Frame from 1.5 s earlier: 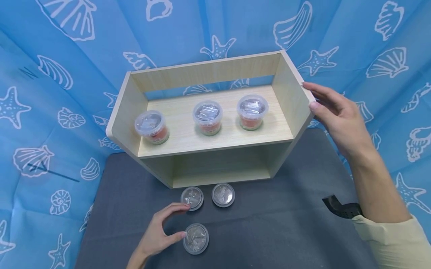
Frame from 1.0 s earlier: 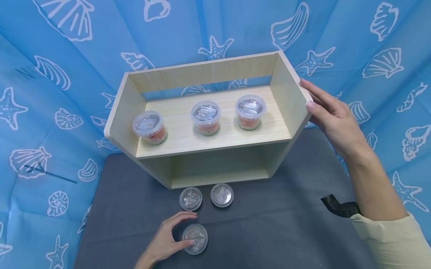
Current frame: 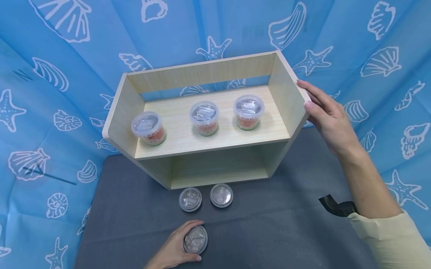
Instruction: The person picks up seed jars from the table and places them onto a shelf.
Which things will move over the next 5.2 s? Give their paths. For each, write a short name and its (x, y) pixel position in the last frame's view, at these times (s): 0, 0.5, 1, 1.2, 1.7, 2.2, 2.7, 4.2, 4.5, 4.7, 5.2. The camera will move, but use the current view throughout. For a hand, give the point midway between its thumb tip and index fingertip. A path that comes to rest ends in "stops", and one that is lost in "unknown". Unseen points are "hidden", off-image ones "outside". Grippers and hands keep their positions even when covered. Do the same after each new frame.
dark seed jar with clear lid: (195, 240) (196, 240) (196, 236) (195, 232) (191, 219) (189, 205) (184, 190) (183, 174) stops
left hand: (206, 240) (206, 240) (207, 236) (204, 232) (202, 218) (198, 203) (191, 188) (189, 171) stops

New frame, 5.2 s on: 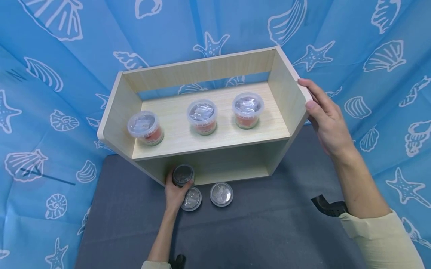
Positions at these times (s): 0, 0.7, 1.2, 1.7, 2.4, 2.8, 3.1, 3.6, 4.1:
dark seed jar with clear lid: (191, 199) (191, 199) (191, 199) (190, 199) (192, 201) (193, 199) (194, 194) (199, 183) (206, 175)
left hand: (187, 173) (184, 185) (186, 193) (192, 198) (197, 200) (197, 197) (198, 192) (203, 181) (211, 173)

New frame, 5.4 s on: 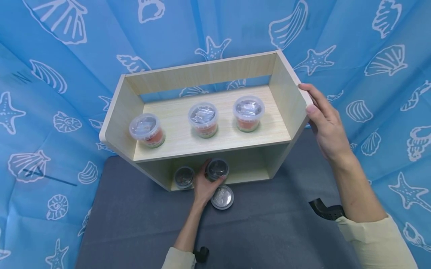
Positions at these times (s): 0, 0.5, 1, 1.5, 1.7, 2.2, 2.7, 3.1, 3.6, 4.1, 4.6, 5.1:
dark seed jar with clear lid: (222, 197) (222, 197) (222, 197) (222, 197) (222, 197) (222, 197) (222, 198) (222, 198) (229, 200) (240, 195) (249, 187) (253, 178)
left hand: (221, 167) (223, 169) (224, 170) (222, 172) (221, 174) (219, 184) (225, 195) (226, 197) (233, 199) (244, 193) (253, 185) (257, 176)

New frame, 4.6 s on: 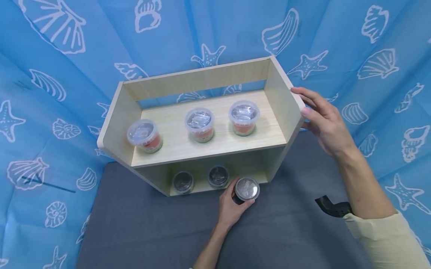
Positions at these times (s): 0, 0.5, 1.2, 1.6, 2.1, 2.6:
dark seed jar with clear lid: (246, 190) (251, 181) (250, 172) stops
left hand: (250, 188) (254, 179) (254, 171) (255, 170) (254, 170) (254, 177)
right hand: (300, 98) (300, 99) (300, 98) (301, 98) (301, 98) (302, 111)

